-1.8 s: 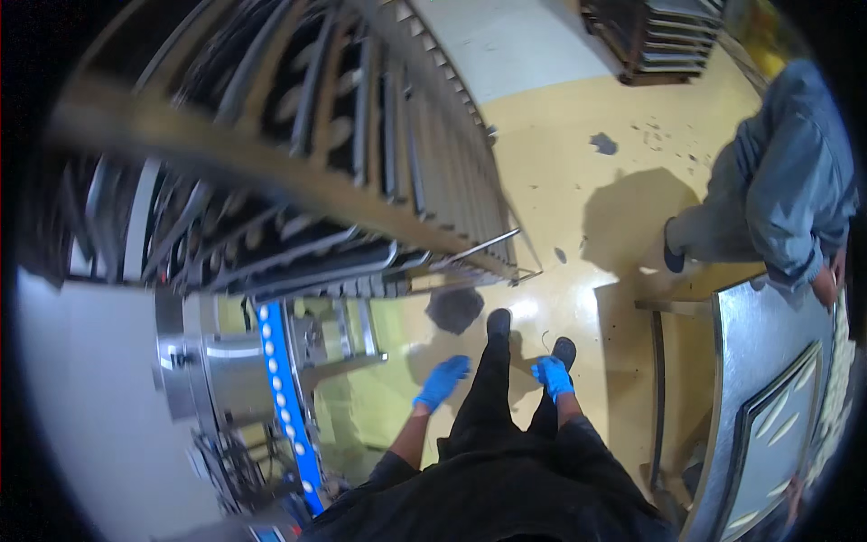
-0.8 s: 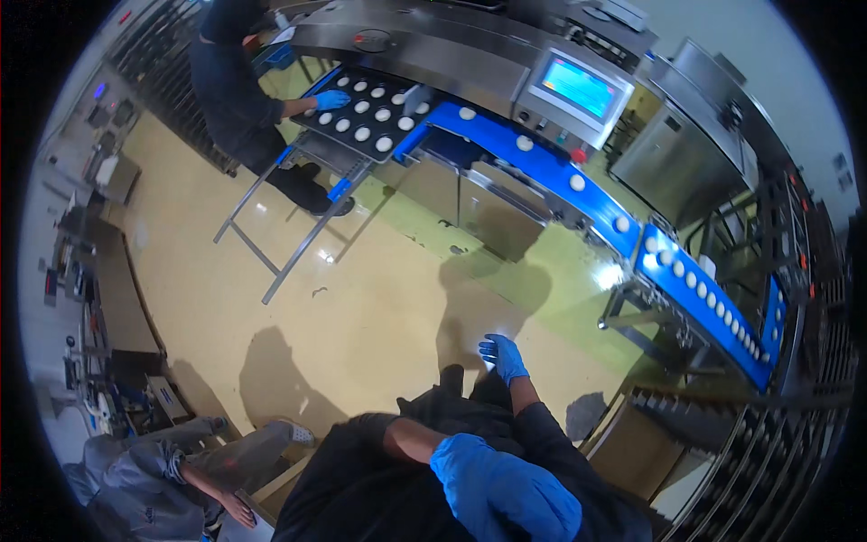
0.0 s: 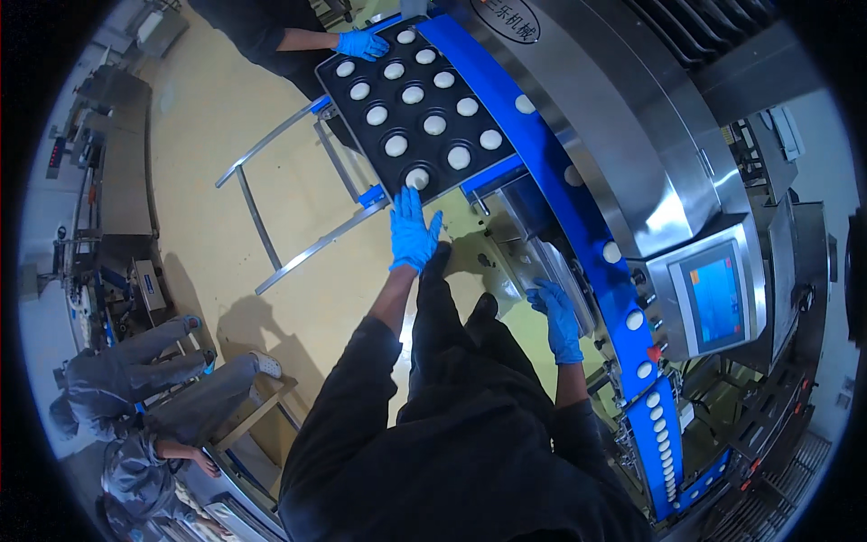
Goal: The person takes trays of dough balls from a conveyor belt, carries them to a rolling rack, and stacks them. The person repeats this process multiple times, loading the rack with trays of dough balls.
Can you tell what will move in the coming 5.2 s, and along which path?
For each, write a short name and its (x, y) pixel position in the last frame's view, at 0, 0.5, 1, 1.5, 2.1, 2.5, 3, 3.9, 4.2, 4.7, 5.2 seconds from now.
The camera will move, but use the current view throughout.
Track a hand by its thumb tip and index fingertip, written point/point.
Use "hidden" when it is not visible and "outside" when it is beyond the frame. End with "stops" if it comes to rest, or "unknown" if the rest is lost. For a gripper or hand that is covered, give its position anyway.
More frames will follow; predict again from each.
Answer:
black baking tray of dough balls: (413, 98) (388, 100) (366, 116) (365, 122) (365, 122) (364, 126) (370, 136) (413, 314) (487, 453) (538, 538) outside
left hand: (440, 215)/(413, 187) (460, 192)/(442, 161) (473, 183)/(457, 152) (450, 158)/(424, 131) (456, 146)/(431, 119) (339, 223)/(319, 219) (304, 147)/(311, 144) (326, 282)/(335, 284) (438, 384)/(435, 380) (546, 505)/(549, 505) (565, 526)/(567, 527)
right hand: (545, 292)/(537, 282) (495, 242)/(486, 236) (483, 237)/(476, 230) (499, 284)/(491, 277) (510, 297)/(502, 291) (471, 265)/(464, 260) (408, 224)/(420, 208) (422, 451)/(431, 446) (410, 506)/(417, 506) outside outside

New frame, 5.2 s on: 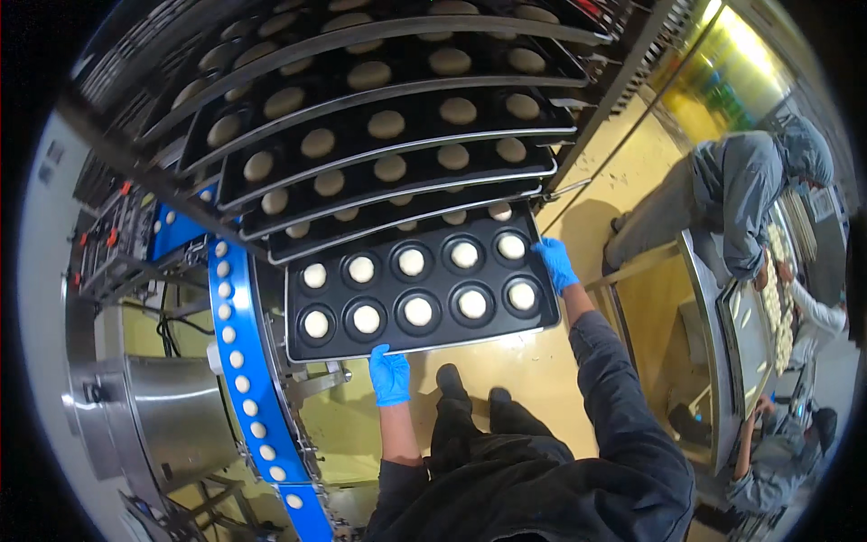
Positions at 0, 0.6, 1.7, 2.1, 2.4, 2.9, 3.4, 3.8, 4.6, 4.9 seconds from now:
black baking tray of dough balls: (412, 262) (408, 239) (394, 210) (429, 191) hidden hidden hidden hidden hidden hidden
left hand: (385, 348)/(382, 341) (375, 309)/(380, 298) (361, 244)/(355, 232) (458, 295)/(467, 298) (547, 432)/(549, 429) (529, 539)/(528, 537) outside outside outside outside
right hand: (534, 247)/(530, 246) (528, 272)/(524, 274) (449, 209)/(442, 208) (503, 307)/(492, 308) (571, 420)/(570, 406) outside/(550, 533) outside outside outside outside

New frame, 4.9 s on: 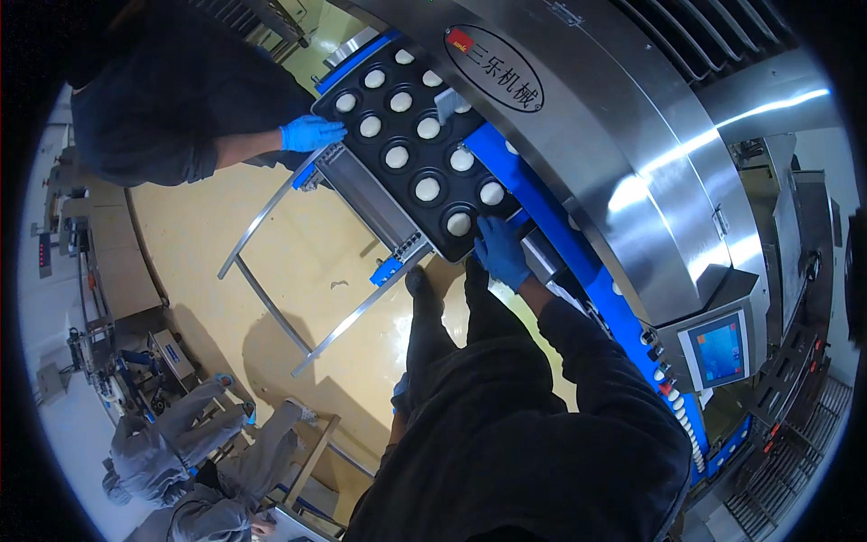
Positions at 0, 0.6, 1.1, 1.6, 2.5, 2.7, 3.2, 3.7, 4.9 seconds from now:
black baking tray of dough balls: (428, 129) (428, 129) (414, 142) (392, 160) (352, 196) (352, 198) (352, 198) (352, 198) (352, 252)
left hand: (405, 377)/(407, 378) (396, 359)/(394, 354) (389, 358)/(390, 353) (387, 362)/(388, 355) (393, 363)/(397, 359) (394, 360)/(397, 356) (399, 364)/(404, 359) (403, 363)/(407, 358) (287, 275)/(295, 272)
right hand: (481, 240)/(485, 219) (457, 268)/(461, 240) (456, 257)/(462, 226) (455, 236)/(465, 205) (442, 252)/(441, 218) (411, 244)/(404, 212) (421, 291)/(405, 265) (399, 324)/(378, 300) (436, 341)/(444, 321)

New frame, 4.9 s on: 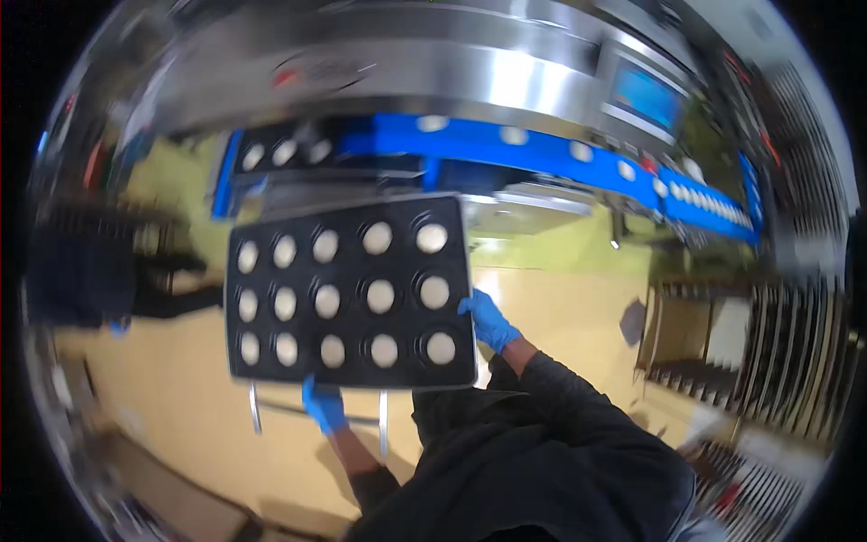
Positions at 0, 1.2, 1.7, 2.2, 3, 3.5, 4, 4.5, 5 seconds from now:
black baking tray of dough balls: (329, 299) (730, 344) (739, 337) (733, 338) (732, 333) (735, 319) (751, 318) (752, 311) (752, 311)
left hand: (303, 377)/(307, 369) (695, 315)/(694, 315) (708, 311)/(708, 309) (714, 299)/(715, 300) (727, 302)/(722, 302) (735, 287)/(733, 283) (730, 285)/(730, 285) (727, 282)/(727, 282) (719, 299)/(714, 296)
right hand: (457, 306)/(448, 287) (687, 412)/(686, 408) (704, 402)/(702, 396) (683, 384)/(685, 381) (720, 357)/(723, 356) (734, 337)/(737, 332) (749, 334)/(754, 331) (730, 329)/(733, 329) (650, 335)/(646, 338)

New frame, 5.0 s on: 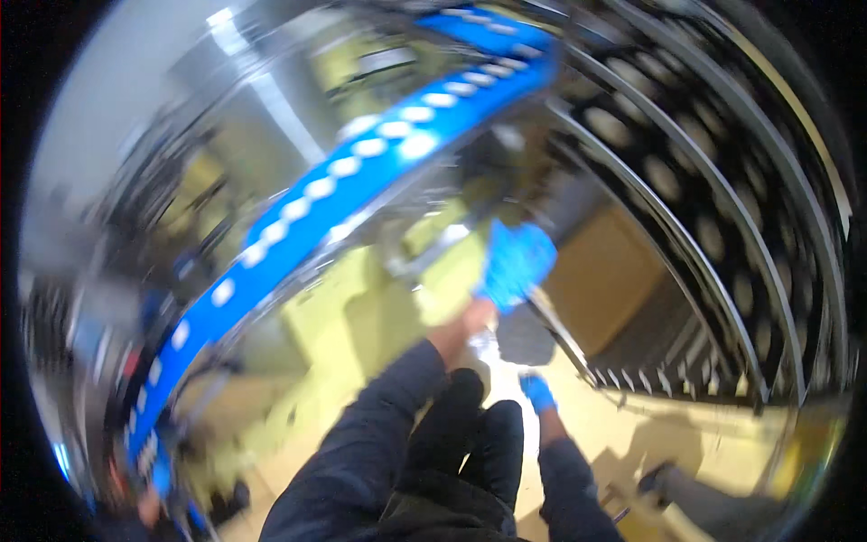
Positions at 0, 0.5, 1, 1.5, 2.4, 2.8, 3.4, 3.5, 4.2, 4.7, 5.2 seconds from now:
black baking tray of dough balls: hidden (158, 445) (158, 445) (158, 445) (158, 445) (158, 445) (163, 471) (164, 475) (178, 493) stops
left hand: (562, 260)/(554, 260) (366, 509)/(375, 497) (249, 534)/(257, 529) (282, 541)/(294, 538) (274, 538)/(278, 534) outside/(283, 540) outside/(253, 539) outside/(249, 538) (275, 539)/(282, 537) (280, 528)/(284, 528) (286, 529)/(291, 531)
right hand: (527, 381)/(530, 384) (492, 486)/(499, 480) (348, 474)/(359, 470) (210, 466)/(207, 456) (173, 464)/(163, 452) (184, 477)/(175, 468) (189, 499)/(179, 493) (186, 497)/(176, 490) (186, 465)/(184, 466) (188, 469)/(177, 462) (187, 476)/(184, 471)

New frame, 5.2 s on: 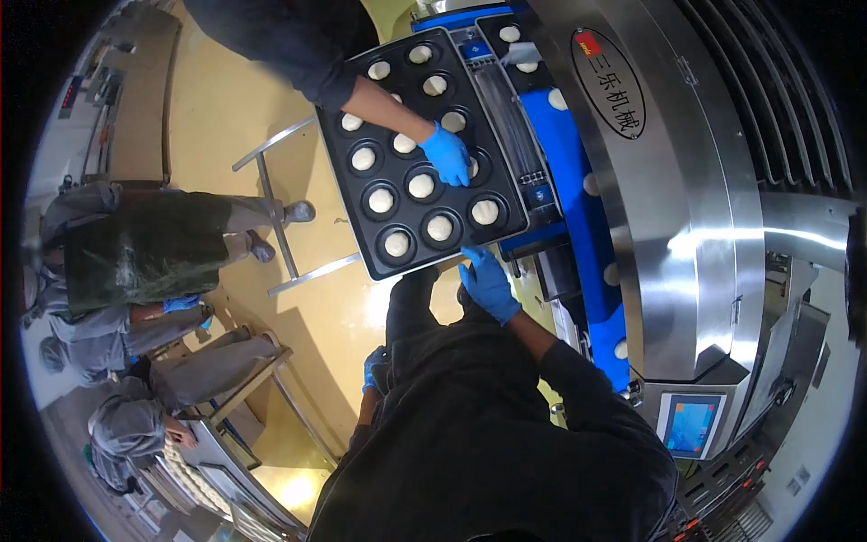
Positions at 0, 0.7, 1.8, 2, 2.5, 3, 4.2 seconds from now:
black baking tray of dough balls: (405, 142) (410, 141) (410, 297) (439, 381) (466, 466) (484, 519) (490, 538)
left hand: (392, 355)/(389, 352) (350, 302)/(356, 298) (306, 292)/(322, 285) (352, 365)/(365, 363) (462, 453)/(462, 452) (511, 513)/(510, 513) (506, 535)/(507, 534)
right hand: (463, 269)/(468, 249) (459, 257)/(456, 259) (446, 426)/(461, 413) (429, 483)/(439, 476) (395, 504)/(393, 499) (420, 532)/(419, 528) (469, 540)/(472, 539)

